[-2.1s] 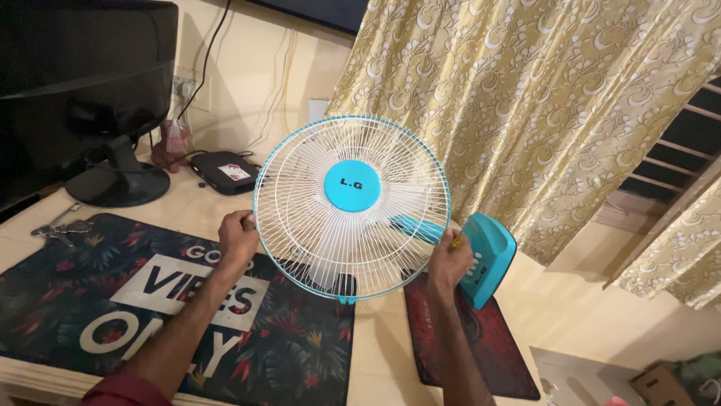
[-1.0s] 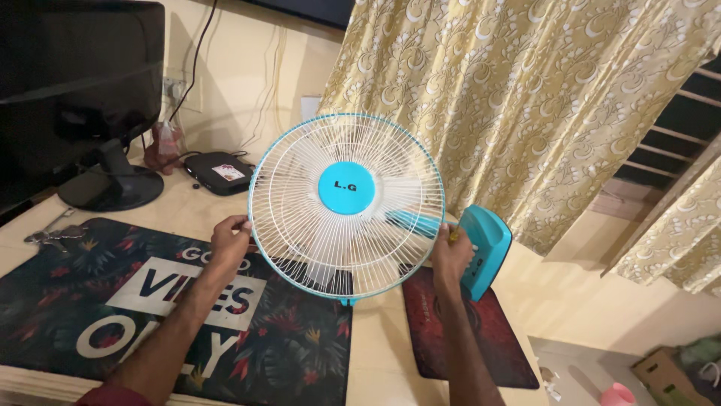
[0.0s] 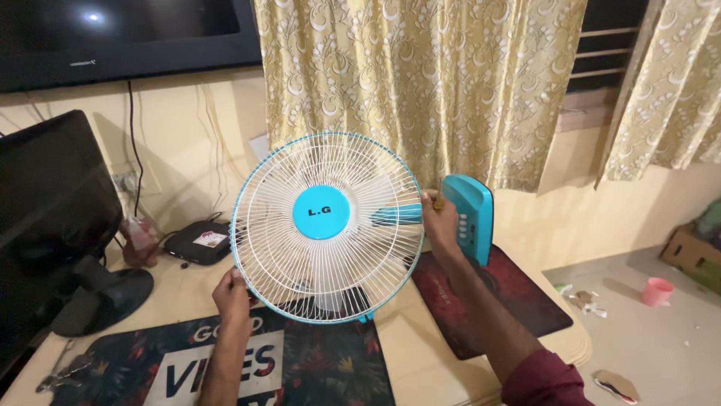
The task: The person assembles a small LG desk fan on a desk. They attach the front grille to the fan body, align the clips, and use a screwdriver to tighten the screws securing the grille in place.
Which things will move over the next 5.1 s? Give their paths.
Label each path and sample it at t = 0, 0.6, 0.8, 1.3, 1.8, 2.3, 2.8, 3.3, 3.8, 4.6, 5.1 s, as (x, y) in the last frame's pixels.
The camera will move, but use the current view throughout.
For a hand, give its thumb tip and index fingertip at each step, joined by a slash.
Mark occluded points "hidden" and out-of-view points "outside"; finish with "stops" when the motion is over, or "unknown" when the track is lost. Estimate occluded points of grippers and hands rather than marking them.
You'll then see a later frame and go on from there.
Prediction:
white wire front fan grille with turquoise LG badge: (322, 218) (333, 198) (331, 200) (333, 198) (332, 206) (330, 207) (329, 200) stops
turquoise plastic fan rim ring: (327, 227) (335, 208) (333, 212) (333, 213) (333, 215) (332, 219) (331, 212) stops
small yellow-handled screwdriver: (438, 203) (448, 205) (447, 203) (444, 185) (447, 187) (448, 186) (443, 177) hidden hidden hidden (446, 233)
left hand: (236, 272)/(247, 267) (238, 229)/(245, 223) (235, 228)/(242, 221) (233, 222)/(248, 217) (234, 224)/(245, 214) (230, 208)/(234, 212) (230, 202)/(235, 211) (232, 201)/(244, 210) (235, 201)/(246, 213) (227, 209)/(239, 218) (231, 227)/(239, 232)
right hand: (424, 193)/(420, 197) (436, 196)/(434, 198) (433, 191)/(434, 199) (429, 182)/(429, 193) (430, 183)/(428, 189) (428, 179)/(428, 188) (425, 172)/(426, 182) (423, 170)/(425, 184) (424, 171)/(427, 181) (423, 175)/(421, 184) (432, 213)/(430, 217)

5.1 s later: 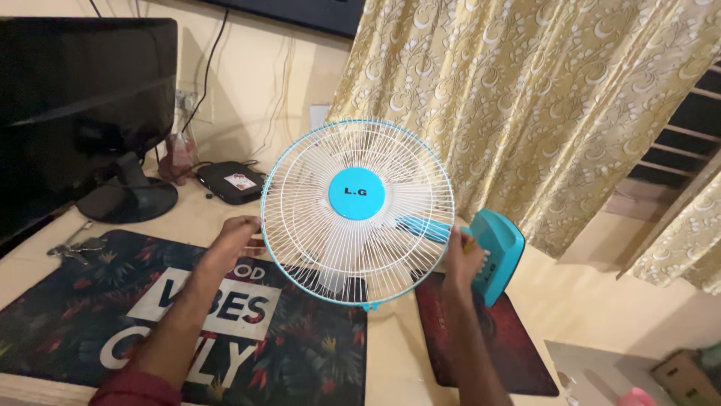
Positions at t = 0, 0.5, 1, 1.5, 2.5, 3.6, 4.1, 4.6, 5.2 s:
white wire front fan grille with turquoise LG badge: (356, 201) (357, 208) (354, 208) (354, 204) (349, 212) (369, 218) (370, 222) (366, 225) (362, 221)
turquoise plastic fan rim ring: (358, 212) (356, 217) (356, 221) (355, 225) (351, 226) (365, 222) (361, 224) (358, 228) (360, 235)
small yellow-handled screwdriver: (469, 245) (450, 271) (428, 300) (442, 291) (471, 271) hidden hidden hidden (482, 219)
left hand: (258, 219)/(265, 225) (276, 274)/(280, 256) (272, 270)/(270, 251) (253, 235)/(264, 229) (244, 217)/(259, 217) (273, 163)/(275, 183) (273, 162)/(280, 174) (267, 166)/(270, 173) (261, 165)/(279, 168)
right hand: (457, 223)/(454, 227) (408, 302)/(415, 290) (401, 299)/(415, 288) (438, 269)/(438, 260) (451, 256)/(438, 251) (475, 206)/(463, 209) (469, 209)/(461, 211) (468, 211)/(460, 216) (469, 200)/(463, 214)

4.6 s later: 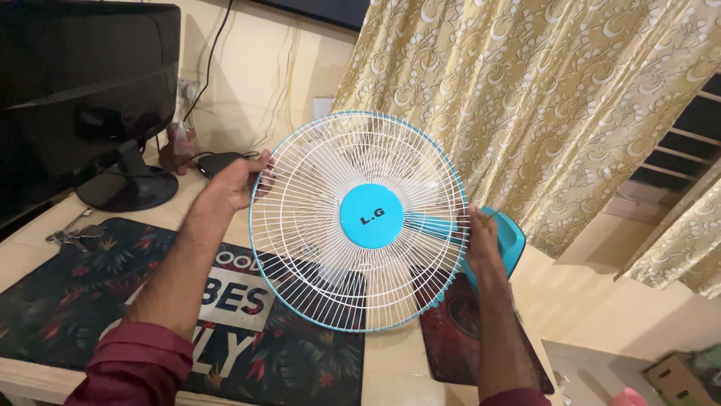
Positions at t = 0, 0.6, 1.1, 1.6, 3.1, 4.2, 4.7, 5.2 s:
white wire front fan grille with turquoise LG badge: (367, 218) (364, 214) (351, 211) (224, 223) (145, 315) (145, 304) stops
turquoise plastic fan rim ring: (359, 221) (361, 228) (364, 227) (395, 172) (361, 202) stops
small yellow-handled screwdriver: hidden (485, 215) (481, 213) (479, 214) (463, 204) stops
left hand: (268, 154)/(271, 162) (262, 154)/(280, 158) (256, 145)/(253, 165) (115, 180)/(123, 195) (194, 227)/(170, 223) (268, 191)/(261, 184) (258, 190)/(262, 186) (264, 193)/(261, 184)
right hand: (471, 207)/(463, 212) (473, 196)/(467, 209) (473, 201)/(460, 209) (483, 201)/(474, 209) (459, 194)/(459, 207) (456, 192)/(457, 202) (453, 185)/(459, 191) (452, 189)/(457, 196)

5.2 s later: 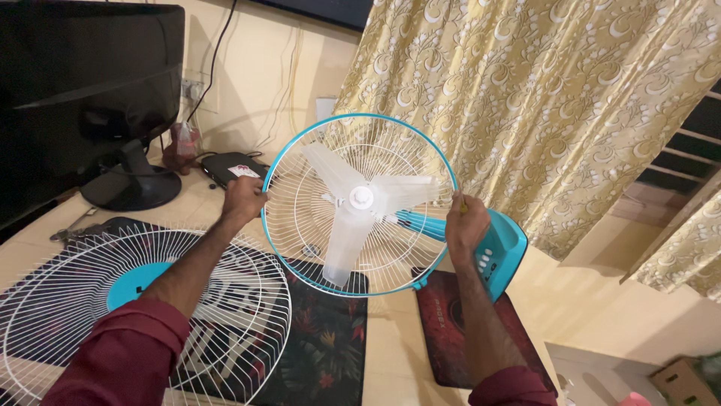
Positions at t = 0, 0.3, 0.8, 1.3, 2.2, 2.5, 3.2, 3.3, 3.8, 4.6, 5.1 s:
small yellow-handled screwdriver: (463, 205) (463, 204) (461, 203) (468, 215) (423, 284) (422, 284) (437, 286) (443, 284) (466, 218) (466, 185) (473, 183)
left hand: (269, 195)/(266, 187) (270, 199)/(268, 193) (271, 199)/(265, 191) (268, 208)/(265, 195) (277, 236)/(267, 209) (277, 236)/(267, 213) (275, 235)/(265, 223) (274, 234)/(264, 223) (271, 206)/(265, 210) (266, 196)/(263, 200) (268, 195)/(265, 196)
right hand: (455, 193)/(460, 200) (455, 192)/(461, 198) (454, 191)/(461, 196) (450, 203)/(456, 198) (389, 290)/(408, 276) (390, 290)/(401, 283) (406, 280)/(413, 284) (418, 273)/(424, 282) (452, 204)/(459, 204) (448, 189)/(456, 185) (448, 184)/(453, 188)

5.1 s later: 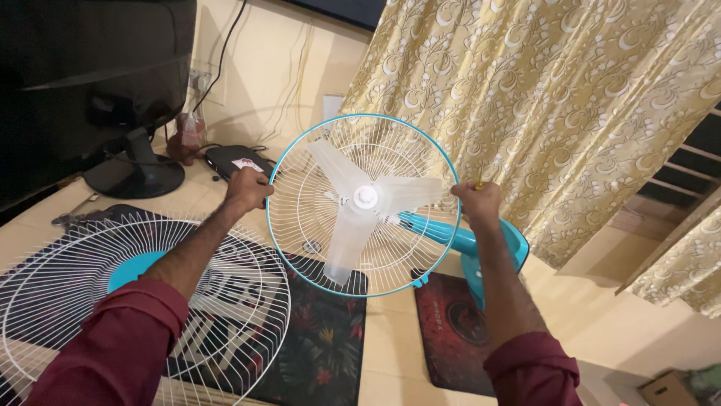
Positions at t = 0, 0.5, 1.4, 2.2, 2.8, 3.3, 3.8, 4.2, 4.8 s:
small yellow-handled screwdriver: (478, 186) (478, 191) (470, 207) (471, 211) (470, 214) (472, 222) (468, 224) (467, 225) (466, 244)
left hand: (272, 188)/(269, 189) (270, 191)/(269, 192) (271, 208)/(264, 211) (271, 210)/(267, 211) (272, 222)/(268, 213) (278, 220)/(275, 213) (275, 221)/(269, 212) (276, 222)/(272, 218) (274, 227)/(265, 225)
right hand: (453, 186)/(457, 190) (447, 193)/(454, 191) (446, 206)/(458, 205) (447, 211)/(458, 205) (449, 217)/(460, 208) (449, 220)/(460, 213) (448, 221)/(455, 214) (447, 222)/(455, 215) (442, 242)/(455, 240)

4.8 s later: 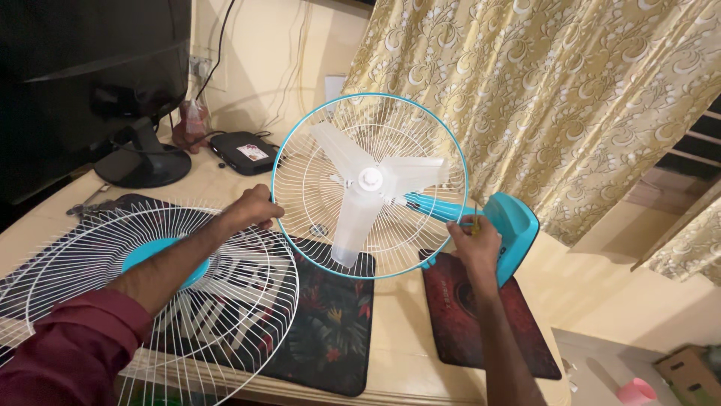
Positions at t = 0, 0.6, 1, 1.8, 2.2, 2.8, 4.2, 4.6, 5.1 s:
small yellow-handled screwdriver: (474, 223) (456, 240) (456, 245) (457, 254) (458, 257) (451, 263) (457, 264) (455, 277) (307, 314)
left hand: (280, 212)/(270, 211) (317, 243)/(310, 230) (345, 285)/(348, 281) (348, 284)/(355, 280) (352, 282)/(354, 278) (338, 271)/(346, 266) (310, 224)/(307, 220) (226, 198)/(207, 194) (217, 193)/(189, 190)
right hand: (450, 222)/(462, 220) (433, 243)/(452, 234) (435, 244)/(447, 234) (434, 242)/(446, 236) (433, 242)/(446, 237) (422, 255)/(444, 235) (434, 251)/(447, 240) (441, 253)/(450, 251) (277, 326)/(288, 315)

